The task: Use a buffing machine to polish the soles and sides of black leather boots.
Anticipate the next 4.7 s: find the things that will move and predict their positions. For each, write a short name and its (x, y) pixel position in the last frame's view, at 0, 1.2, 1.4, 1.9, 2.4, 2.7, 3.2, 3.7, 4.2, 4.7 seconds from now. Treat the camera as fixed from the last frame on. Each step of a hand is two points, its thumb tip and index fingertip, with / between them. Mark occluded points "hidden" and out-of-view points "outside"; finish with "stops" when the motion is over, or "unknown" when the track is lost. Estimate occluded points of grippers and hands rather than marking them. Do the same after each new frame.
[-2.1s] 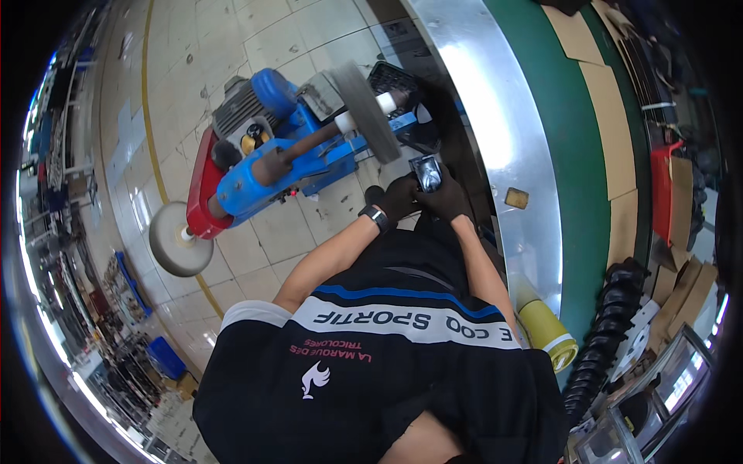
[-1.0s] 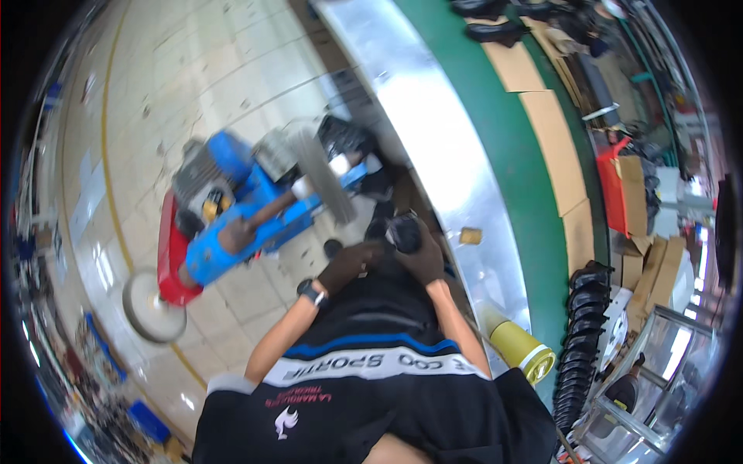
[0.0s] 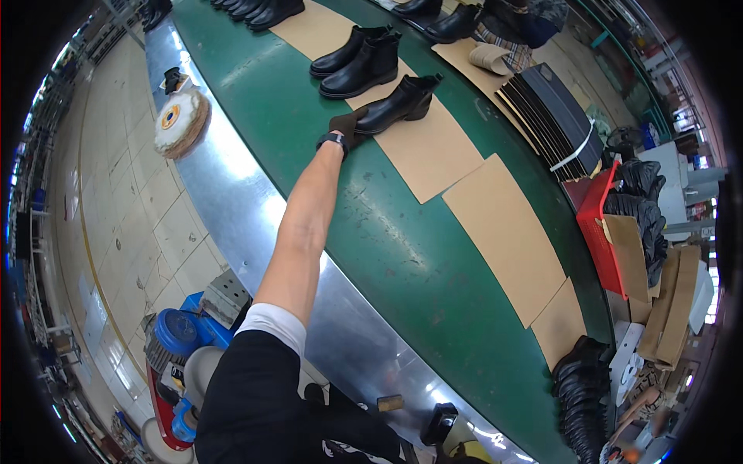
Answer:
black smartphone: (439, 423) (426, 433) stops
black leather ankle boot: (397, 106) (281, 457) (284, 430) (274, 450) (286, 418) (287, 448) (290, 450) (274, 431) (275, 422) (262, 441)
left hand: (369, 134)/(361, 110) (260, 387)/(273, 389) (263, 359)/(288, 350) (266, 384)/(295, 379) (297, 357)/(308, 350) (312, 395)/(306, 380) (307, 410)/(295, 397) (296, 391)/(287, 377) (299, 381)/(288, 370) (245, 396)/(245, 393)
right hand: (436, 442)/(459, 438) (329, 446)/(323, 433) (304, 413)/(296, 406) (321, 450)/(307, 427) (316, 412)/(293, 393) (337, 454)/(314, 431) (336, 452)/(334, 429) (311, 420)/(310, 406) (302, 419)/(303, 404) (313, 407)/(305, 403)

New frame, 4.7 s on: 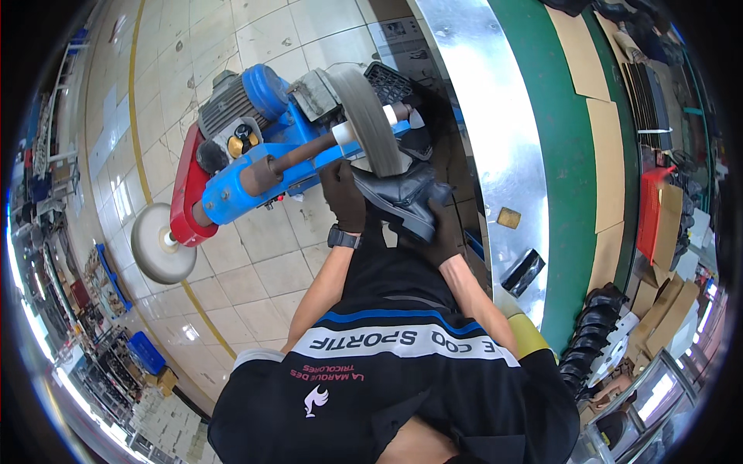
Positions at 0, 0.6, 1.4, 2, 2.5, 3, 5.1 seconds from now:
black leather ankle boot: (401, 197) (409, 212) (416, 223) (391, 221) (406, 227) (409, 224) (568, 251)
left hand: (349, 165)/(346, 163) (415, 135)/(406, 137) (404, 234)/(405, 220) (350, 181)/(370, 181) (384, 189)/(385, 174) (374, 160)/(400, 162) (543, 199)/(550, 198)
right hand: (431, 200)/(411, 200) (388, 222)/(384, 205) (417, 218)/(401, 216) (405, 202)/(387, 209) (416, 251)/(436, 203) (434, 248)/(410, 225) (534, 270)/(528, 259)

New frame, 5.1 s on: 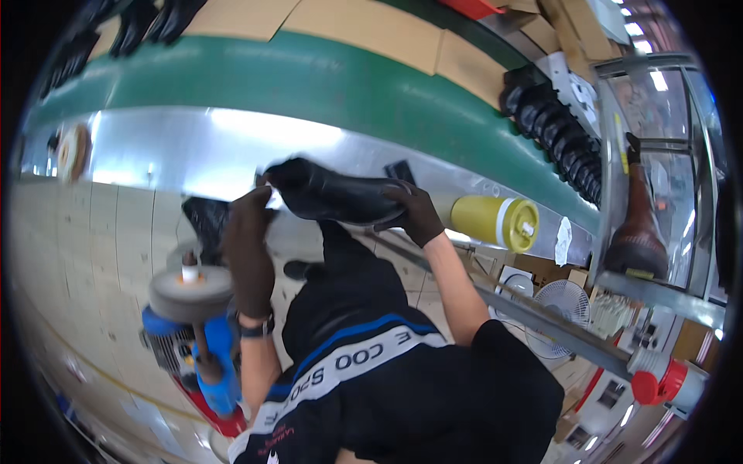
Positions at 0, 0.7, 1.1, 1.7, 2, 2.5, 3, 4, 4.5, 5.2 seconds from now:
black leather ankle boot: (334, 195) (497, 73) (507, 80) stops
black leather ankle boot: (179, 17) (179, 17) (179, 17) (185, 21) (185, 15) (207, 145) (300, 230) (287, 283) (271, 292) (268, 265)
left hand: (258, 212)/(269, 193) (275, 247)/(275, 247) (243, 175)/(234, 170) (242, 158)/(229, 151) (244, 152)/(231, 147) (181, 167)/(175, 157) (251, 243)/(262, 221) (242, 279)/(252, 256) (245, 267)/(255, 245) (242, 281)/(246, 265)
right hand: (395, 192)/(385, 187) (480, 99)/(491, 104) (370, 69)/(372, 65) (187, 3)/outside outside (249, 99)/(255, 96) (342, 227)/(329, 201) (322, 289)/(304, 262) (284, 282)/(252, 277) (277, 251)/(278, 255)

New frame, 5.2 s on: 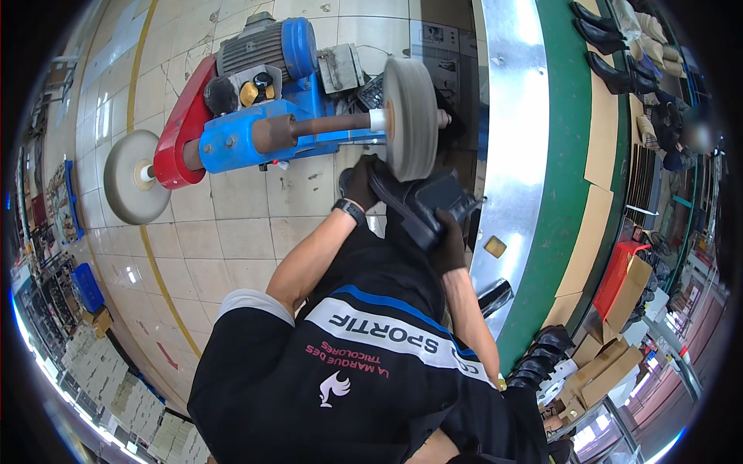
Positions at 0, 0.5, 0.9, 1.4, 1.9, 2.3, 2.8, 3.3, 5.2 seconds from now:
black leather ankle boot: (421, 203) (412, 205) (412, 231) (415, 218) (394, 218) (410, 232) (419, 222) (405, 207) (555, 278)
left hand: (370, 156)/(386, 158) (424, 142)/(419, 141) (474, 229)/(470, 221) (378, 164)/(397, 171) (360, 179)/(362, 180) (368, 173)/(382, 174) (397, 183)/(403, 164) (379, 173)/(390, 171) (570, 263)/(580, 259)
right hand: (440, 213)/(428, 210) (408, 224)/(406, 209) (379, 229)/(390, 201) (423, 215)/(403, 205) (398, 218)/(386, 213) (413, 259)/(421, 211) (425, 238)/(414, 221) (435, 213)/(410, 208) (542, 317)/(543, 305)

